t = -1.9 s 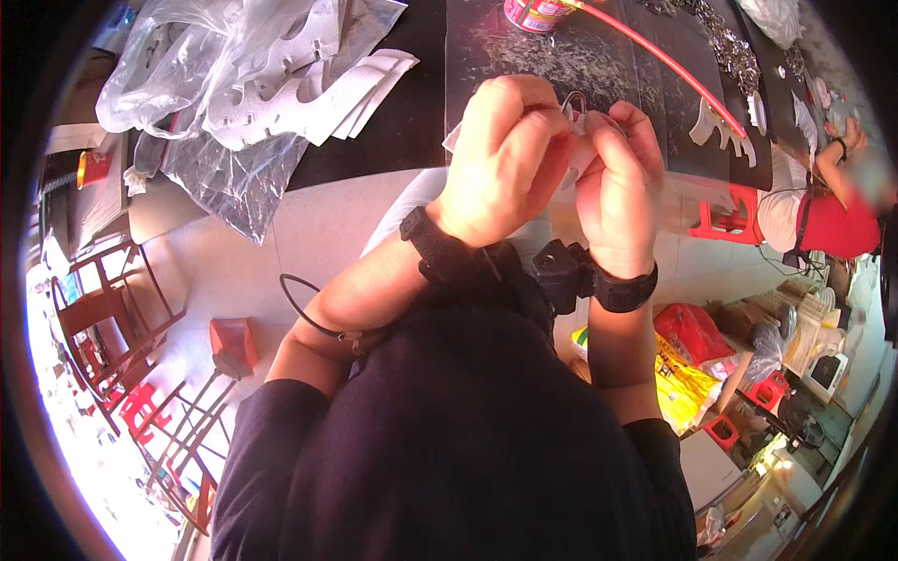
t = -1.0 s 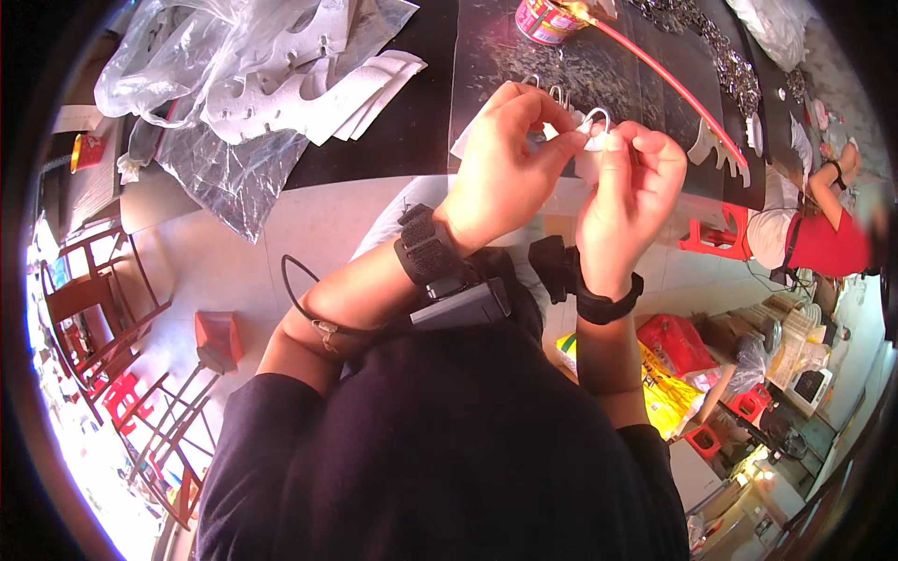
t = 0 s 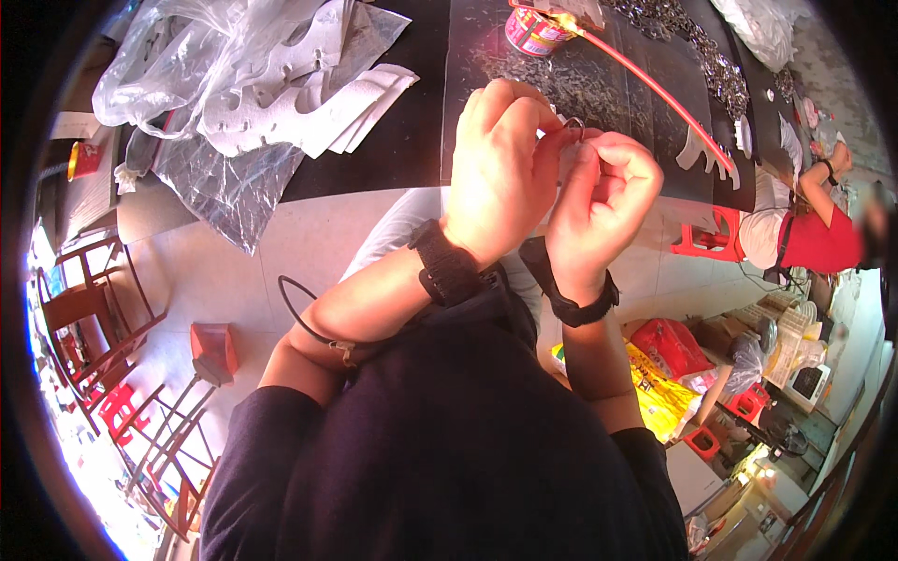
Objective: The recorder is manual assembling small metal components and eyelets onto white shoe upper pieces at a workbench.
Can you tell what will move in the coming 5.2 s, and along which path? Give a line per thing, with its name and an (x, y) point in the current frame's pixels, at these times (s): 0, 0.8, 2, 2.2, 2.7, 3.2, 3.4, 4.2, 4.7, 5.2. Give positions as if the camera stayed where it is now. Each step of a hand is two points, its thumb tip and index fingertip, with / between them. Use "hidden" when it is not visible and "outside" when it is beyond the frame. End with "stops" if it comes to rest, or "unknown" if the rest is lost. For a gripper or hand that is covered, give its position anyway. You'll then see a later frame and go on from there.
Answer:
white shoe upper piece with metal rings: (550, 137) (530, 140) (530, 146) (531, 146) (526, 145) (544, 148) (542, 145) (550, 157) (529, 157) (537, 161)
left hand: (552, 133)/(551, 126) (552, 147)/(545, 138) (559, 144)/(553, 134) (558, 150)/(551, 141) (558, 157)/(550, 142) (541, 164)/(538, 152) (541, 168)/(535, 154) (552, 192)/(545, 174) (555, 202)/(562, 184) (543, 168)/(549, 154)
right hand: (581, 150)/(603, 145) (582, 158)/(611, 157) (582, 158)/(600, 157) (584, 161)/(599, 160) (579, 166)/(594, 163) (588, 176)/(613, 179) (587, 180)/(616, 185) (595, 197)/(624, 193) (597, 206)/(625, 199) (586, 174)/(609, 178)

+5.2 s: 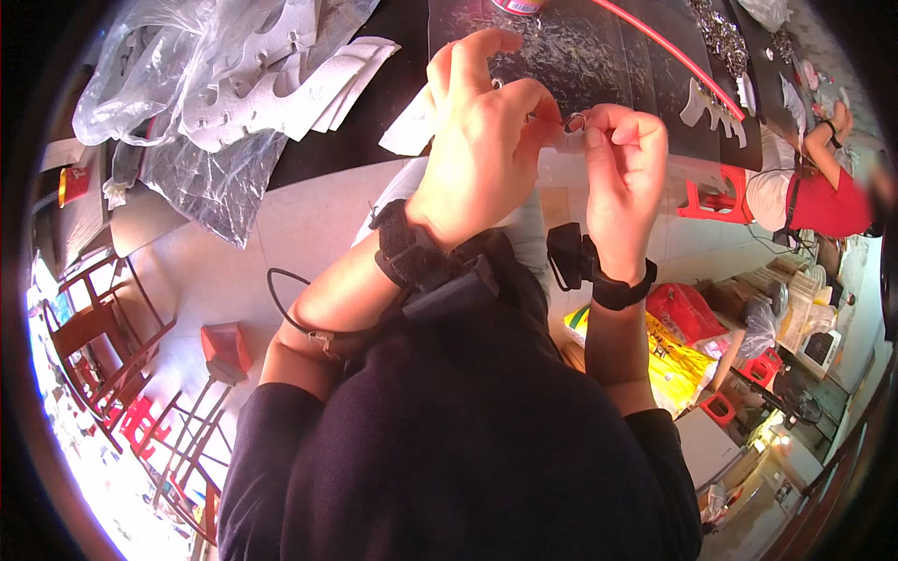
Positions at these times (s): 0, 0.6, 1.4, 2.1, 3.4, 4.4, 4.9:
white shoe upper piece with metal rings: (533, 121) (519, 109) (509, 110) (509, 110) (519, 114) (548, 121) (581, 107)
left hand: (540, 127)/(545, 112) (539, 118)/(537, 105) (536, 124)/(534, 114) (538, 124)/(536, 116) (547, 129)/(555, 94) (538, 84)/(521, 79) (499, 114)/(482, 83)
right hand: (587, 131)/(612, 134) (583, 119)/(606, 122) (578, 124)/(598, 122) (577, 117)/(565, 93) (576, 121)/(572, 84) (560, 145)/(579, 99) (600, 122)/(575, 81)

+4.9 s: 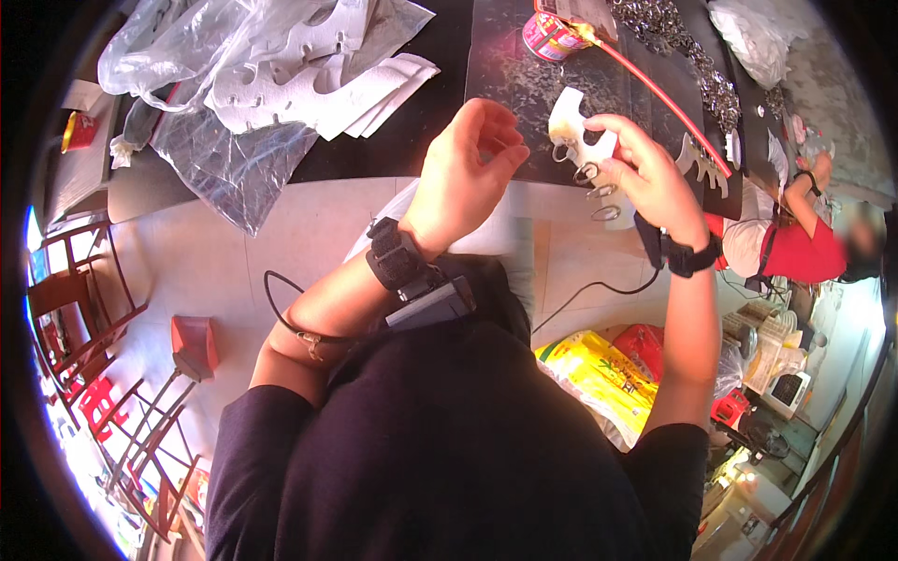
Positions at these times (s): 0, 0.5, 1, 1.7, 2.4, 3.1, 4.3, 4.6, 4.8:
white shoe upper piece with metal rings: (589, 151) (566, 141) (567, 141) (570, 149) (563, 186) (533, 110) (519, 111) stops
left hand: (521, 149)/(510, 119) (546, 140)/(552, 122) (543, 136)/(549, 131) (537, 170)/(539, 141) (548, 176)/(570, 162) (576, 175)/(575, 162) (571, 187)/(562, 173) (571, 174)/(556, 163) (571, 182)/(566, 169)
right hand: (604, 167)/(588, 128) (588, 141)/(573, 105) (590, 159)/(593, 120) (579, 160)/(577, 116) (629, 193)/(640, 164) (600, 181)/(591, 162) (598, 178)/(582, 166) (586, 174)/(579, 158) (592, 168)/(585, 151)

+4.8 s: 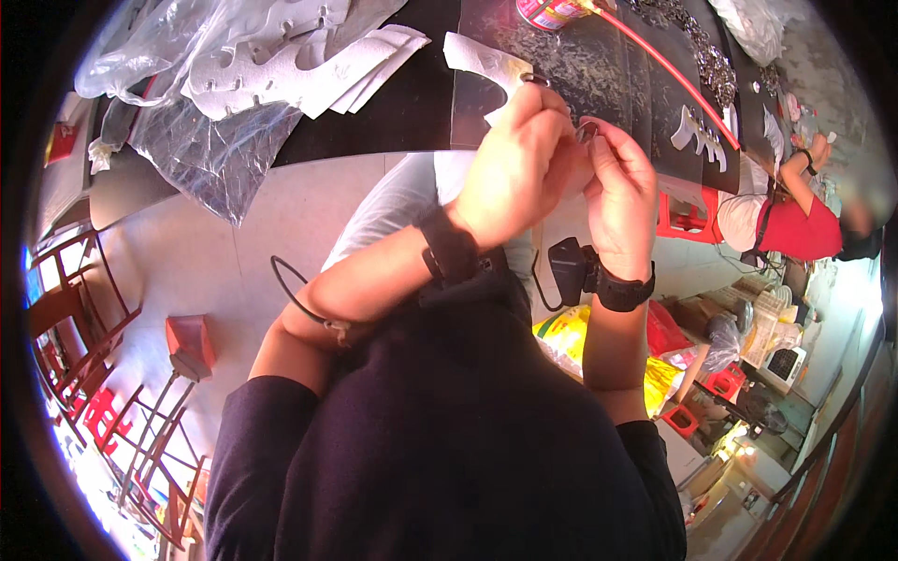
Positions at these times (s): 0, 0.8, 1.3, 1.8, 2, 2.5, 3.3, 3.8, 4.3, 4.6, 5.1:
white shoe upper piece with metal rings: (511, 76) (518, 72) (517, 75) (512, 81) (512, 82) (510, 75) (518, 83) (516, 107) (526, 104) (529, 96) (510, 91)
left hand: (573, 153)/(568, 140) (570, 142)/(569, 119) (560, 139)/(555, 121) (544, 142)/(547, 133) (545, 143)/(544, 136) (533, 140)/(527, 130) (533, 147)/(527, 134) (536, 151)/(500, 97) (551, 150)/(494, 78) (565, 139)/(500, 57) (553, 123)/(487, 47)
right hand: (594, 139)/(585, 121) (589, 143)/(604, 120) (581, 151)/(593, 132) (578, 158)/(597, 142) (579, 160)/(598, 150) (568, 162)/(589, 153) (560, 170)/(583, 162) (565, 175)/(588, 170) (577, 178)/(600, 176) (585, 169)/(611, 168) (579, 151)/(600, 130)

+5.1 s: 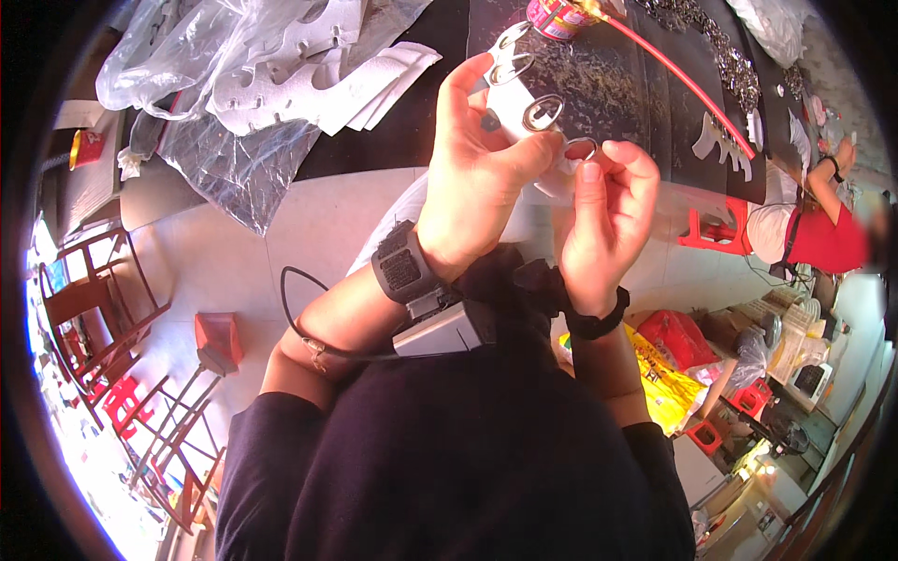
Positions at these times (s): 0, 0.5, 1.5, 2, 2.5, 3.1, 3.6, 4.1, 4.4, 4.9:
white shoe upper piece with metal rings: (516, 107) (508, 106) (505, 103) (496, 103) (512, 109) (554, 112) (548, 124) (542, 125) (546, 124) (539, 123)
left hand: (559, 138)/(494, 63) (545, 129)/(491, 65) (539, 125)/(488, 68) (533, 124)/(480, 71) (549, 146)/(489, 72) (554, 171)/(480, 79) (557, 165)/(503, 118) (567, 170)/(537, 124) (569, 170)/(536, 121) (553, 158)/(530, 119)
right hand: (586, 166)/(608, 143) (582, 153)/(577, 126) (569, 152)/(575, 106) (593, 148)/(587, 103) (559, 155)/(577, 92) (580, 154)/(590, 102) (578, 156)/(590, 105) (579, 169)/(588, 105) (581, 168)/(588, 98) (613, 164)/(618, 109)

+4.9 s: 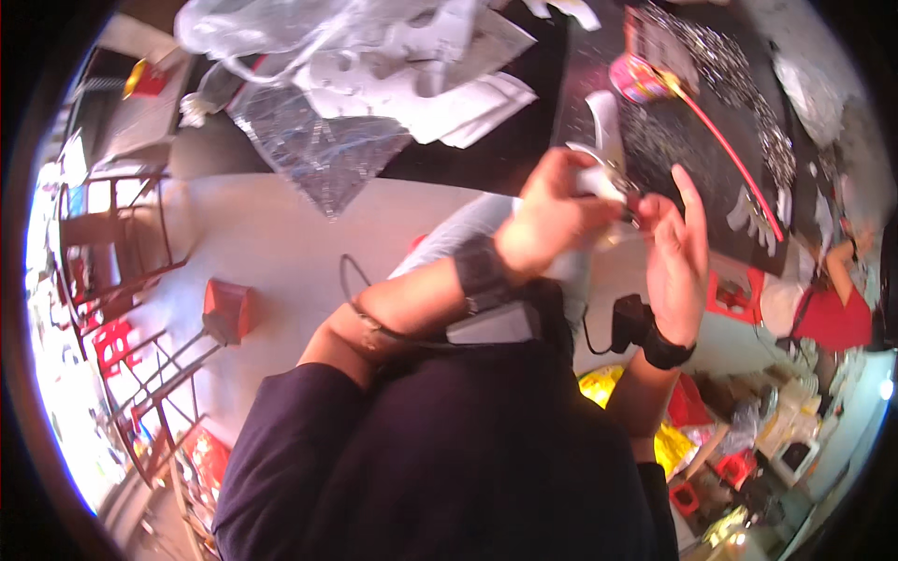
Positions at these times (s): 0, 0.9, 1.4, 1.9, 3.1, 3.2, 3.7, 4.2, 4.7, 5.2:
left hand: (614, 205)/(596, 165) (598, 206)/(594, 178) (605, 208)/(594, 171) (607, 220)/(593, 181) (605, 225)/(591, 181) (604, 225)/(590, 182) (606, 224)/(591, 180) (598, 221)/(586, 182) stops
right hand: (665, 219)/(674, 170) (681, 223)/(670, 224) (622, 218)/(642, 185) (613, 224)/(628, 186) (613, 229)/(627, 192) (612, 228)/(626, 191) (610, 224)/(626, 189) (605, 224)/(619, 190) stops

